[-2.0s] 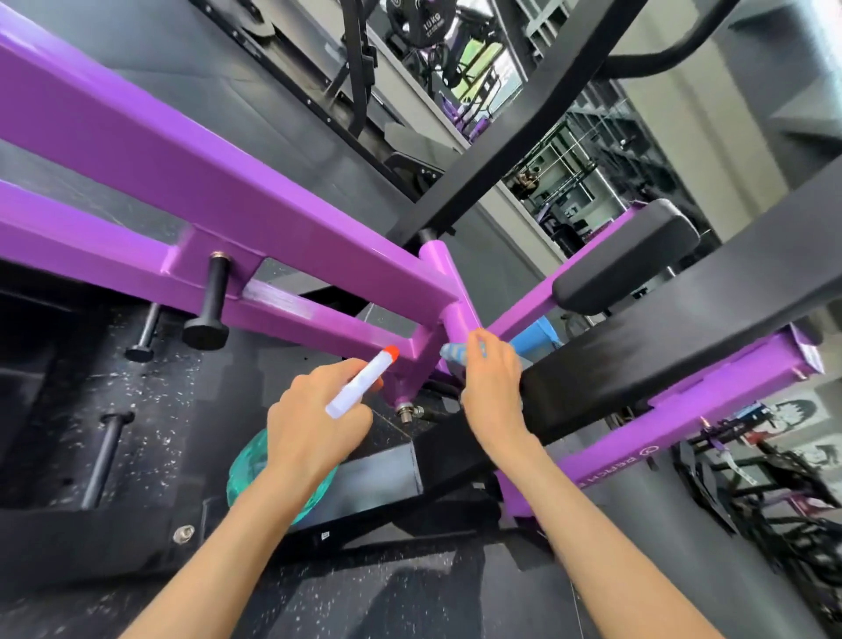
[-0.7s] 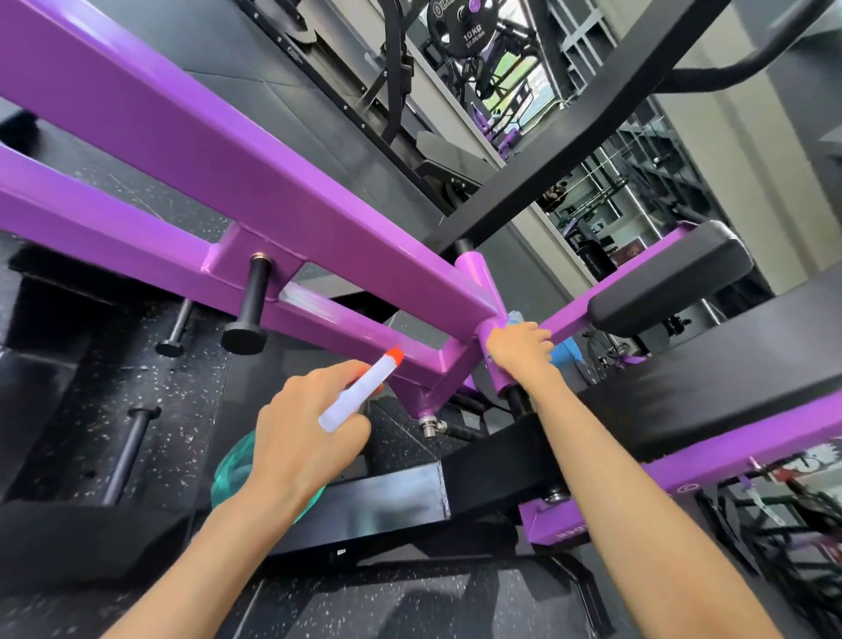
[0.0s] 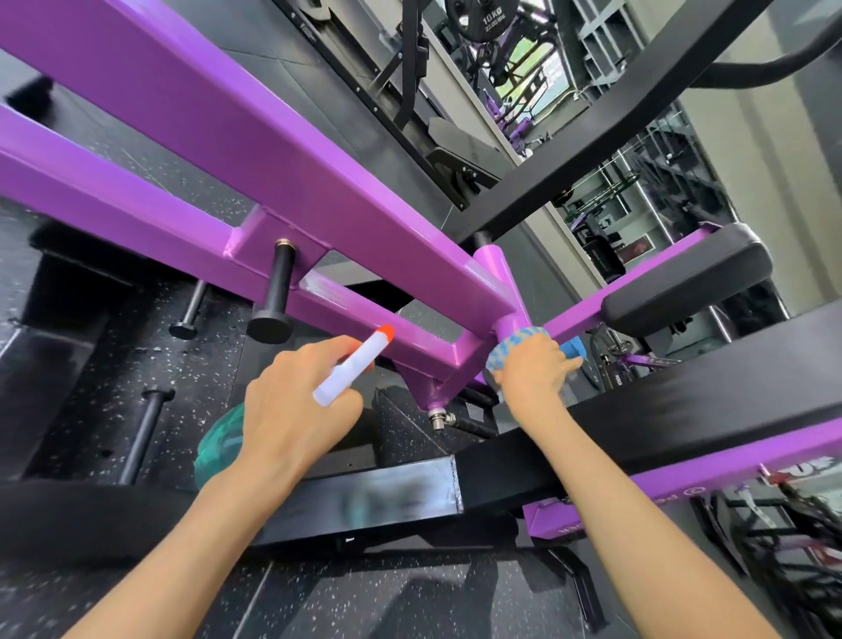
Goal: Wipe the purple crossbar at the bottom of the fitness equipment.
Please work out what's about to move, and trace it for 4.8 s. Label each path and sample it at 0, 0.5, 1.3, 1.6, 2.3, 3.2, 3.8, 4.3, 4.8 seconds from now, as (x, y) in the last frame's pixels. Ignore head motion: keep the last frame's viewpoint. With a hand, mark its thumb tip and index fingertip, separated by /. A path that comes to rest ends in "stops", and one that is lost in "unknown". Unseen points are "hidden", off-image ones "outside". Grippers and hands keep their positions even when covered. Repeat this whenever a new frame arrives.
green spray bottle with white and red nozzle: (274, 428) (286, 437) (300, 455) (259, 426) (265, 443) (291, 584) (320, 605) outside outside
blue and white striped cloth: (513, 350) (440, 270) (425, 263) (448, 320) (397, 338) (460, 529) (438, 561) (371, 551) (383, 563)
left hand: (336, 399)/(363, 364) (346, 403)/(371, 360) (348, 422)/(367, 388) (316, 404)/(342, 364) (318, 421)/(340, 387) (379, 588)/(383, 579) (374, 576)/(376, 567) (324, 629)/(346, 613) (266, 633)/(286, 584)
right hand: (508, 354)/(539, 340) (421, 280)/(446, 225) (402, 272)/(437, 224) (432, 311)/(440, 303) (372, 353)/(403, 309) (461, 545)/(451, 488) (429, 552)/(441, 540) (378, 547)/(395, 516) (393, 555)/(400, 540)

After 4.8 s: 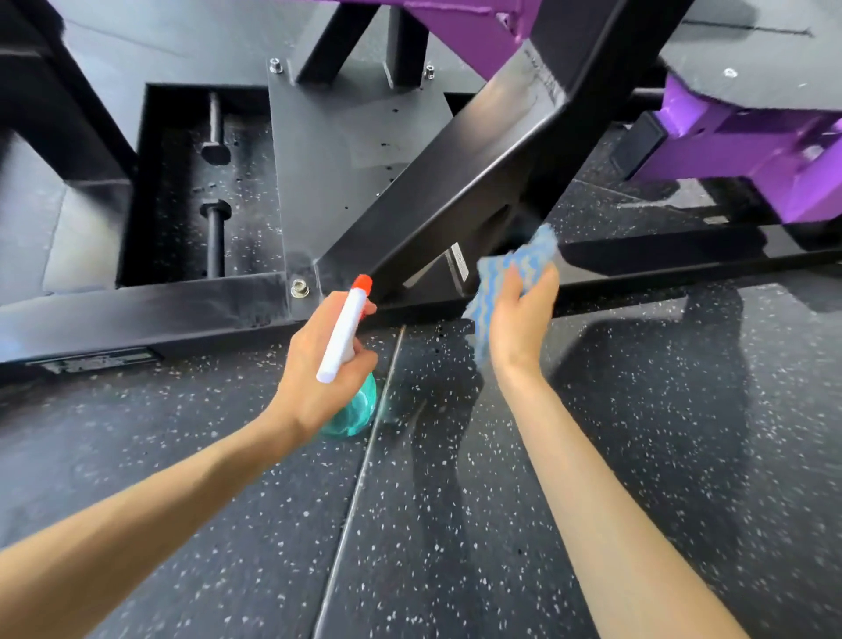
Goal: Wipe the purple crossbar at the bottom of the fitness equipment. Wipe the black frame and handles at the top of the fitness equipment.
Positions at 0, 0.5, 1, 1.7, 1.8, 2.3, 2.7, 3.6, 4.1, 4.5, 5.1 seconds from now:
green spray bottle with white and red nozzle: (343, 375) (285, 387) (284, 384) (282, 386) (280, 387) (243, 410) (172, 445) (119, 469) (123, 466) (142, 240) hidden
blue and white striped cloth: (509, 281) (457, 258) (400, 322) (412, 301) (427, 293) (464, 323) (277, 361) (254, 307) (393, 203) (428, 152) hidden
left hand: (367, 356)/(372, 311) (292, 365)/(308, 322) (282, 368)/(300, 322) (285, 374)/(298, 323) (286, 374)/(299, 324) (247, 397)/(260, 344) (171, 432)/(176, 375) (132, 445)/(119, 396) (155, 423)/(179, 366) (214, 195)/(279, 146) unknown
right hand: (516, 264)/(525, 250) (464, 267)/(501, 225) (417, 351)/(422, 297) (423, 324)/(401, 284) (439, 314)/(428, 270) (464, 310)/(473, 307) (288, 365)/(289, 332) (249, 341)/(231, 314) (379, 249)/(384, 232) (416, 227)/(419, 215) unknown

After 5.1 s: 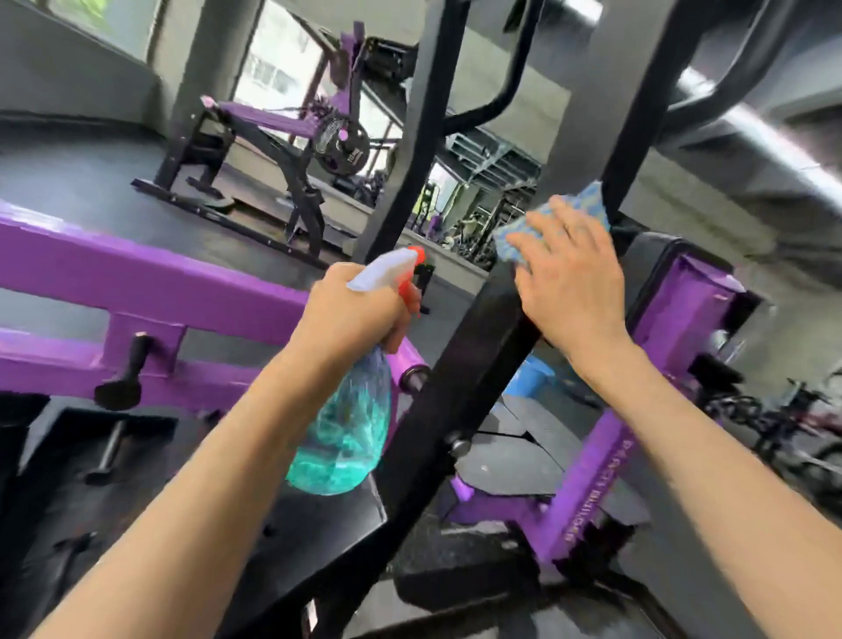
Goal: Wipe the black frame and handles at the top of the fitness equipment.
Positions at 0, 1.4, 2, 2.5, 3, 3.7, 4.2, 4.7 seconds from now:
green spray bottle with white and red nozzle: (349, 402) (380, 410) (382, 414) (391, 423) (402, 432) (395, 426) (398, 416) (414, 434)
blue and white striped cloth: (553, 224) (553, 269) (538, 324) (534, 316) (543, 305) (498, 384) (505, 359) (525, 326)
left hand: (399, 318)/(425, 301) (428, 320)/(440, 309) (430, 322)/(445, 314) (439, 340)/(454, 333) (452, 355)/(465, 341) (449, 337)/(459, 333) (437, 325)/(447, 328) (460, 345)/(470, 351)
right hand: (529, 269)/(523, 249) (528, 252)/(611, 260) (558, 275)/(542, 296) (510, 291)/(544, 307) (516, 274)/(565, 294) (456, 370)/(497, 379) (465, 339)/(514, 354) (471, 325)/(547, 328)

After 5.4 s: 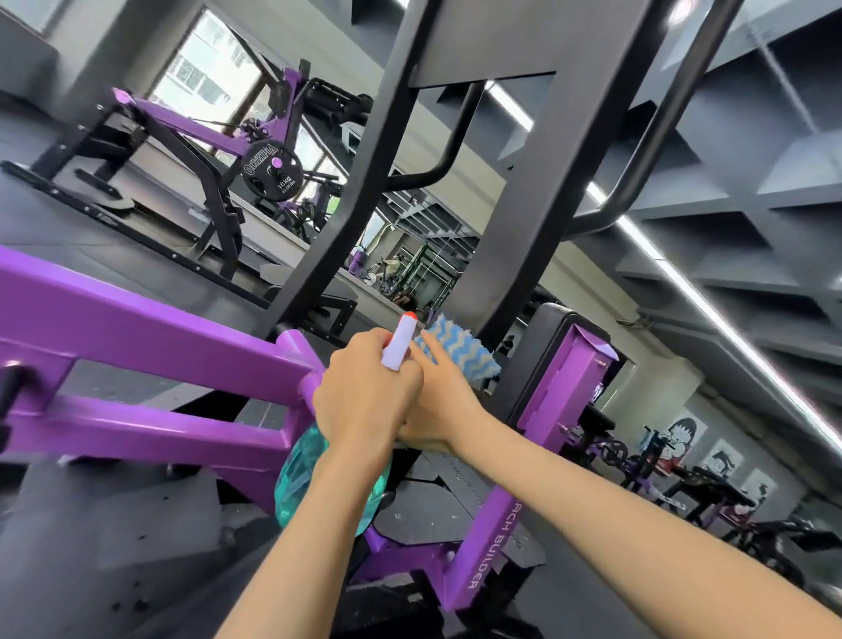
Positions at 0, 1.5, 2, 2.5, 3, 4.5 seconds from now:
green spray bottle with white and red nozzle: (339, 455) (444, 12) outside outside outside outside
blue and white striped cloth: (459, 352) (518, 211) (623, 37) (576, 18) (477, 215) outside
left hand: (388, 363)/(397, 358) (478, 19)/(490, 45) outside outside outside outside
right hand: (369, 414)/(369, 361) (491, 238)/(458, 208) (592, 21)/(548, 33) (592, 15)/(555, 5) (481, 236)/(452, 216) outside

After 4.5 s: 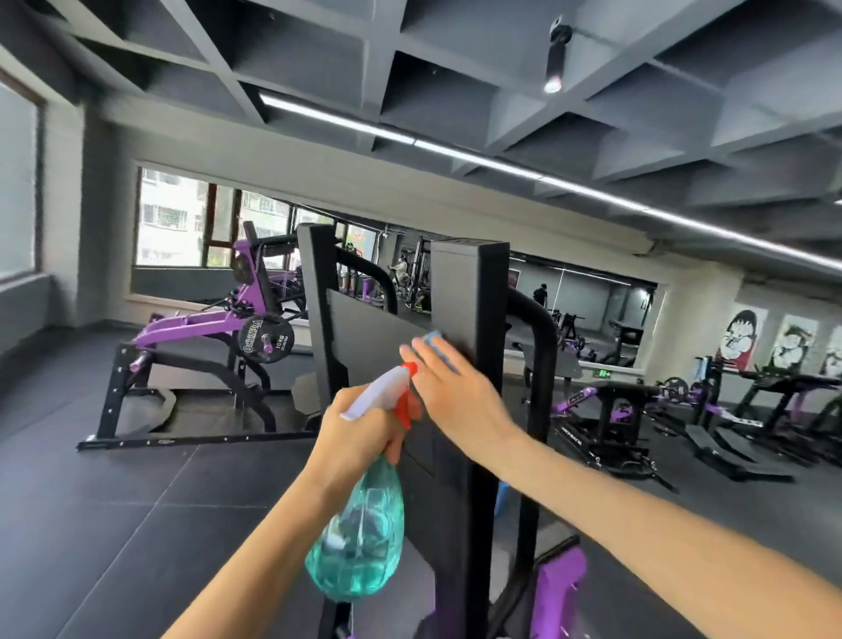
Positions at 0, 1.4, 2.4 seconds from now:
green spray bottle with white and red nozzle: (360, 507) (329, 501) (350, 609)
blue and white striped cloth: (433, 344) (434, 427) (425, 546)
left hand: (404, 416)/(405, 428) (383, 392)/(381, 422) (404, 526)/(410, 535)
right hand: (433, 373)/(419, 345) (457, 470)/(447, 457) (452, 570)/(427, 536)

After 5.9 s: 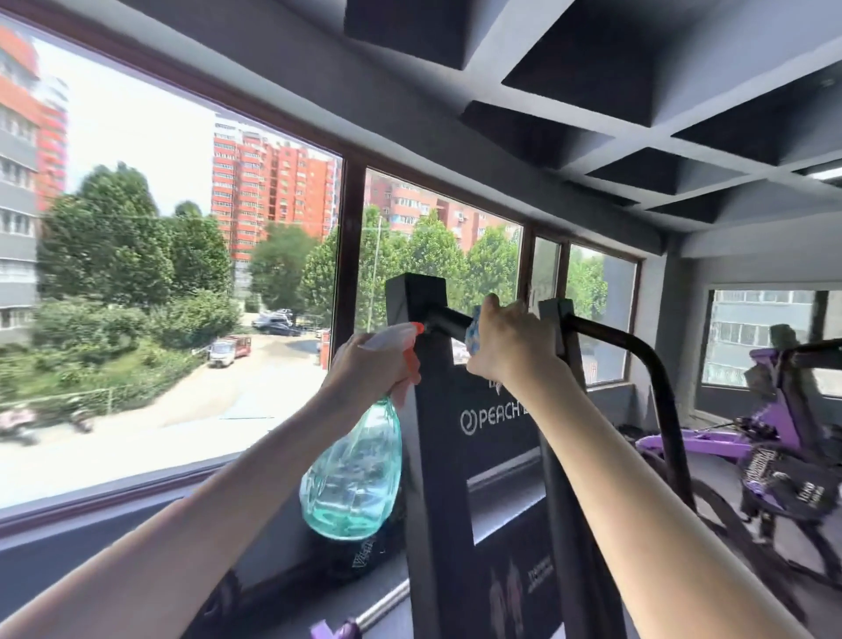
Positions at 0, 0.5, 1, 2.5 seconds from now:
blue and white striped cloth: (474, 335) hidden hidden (470, 352)

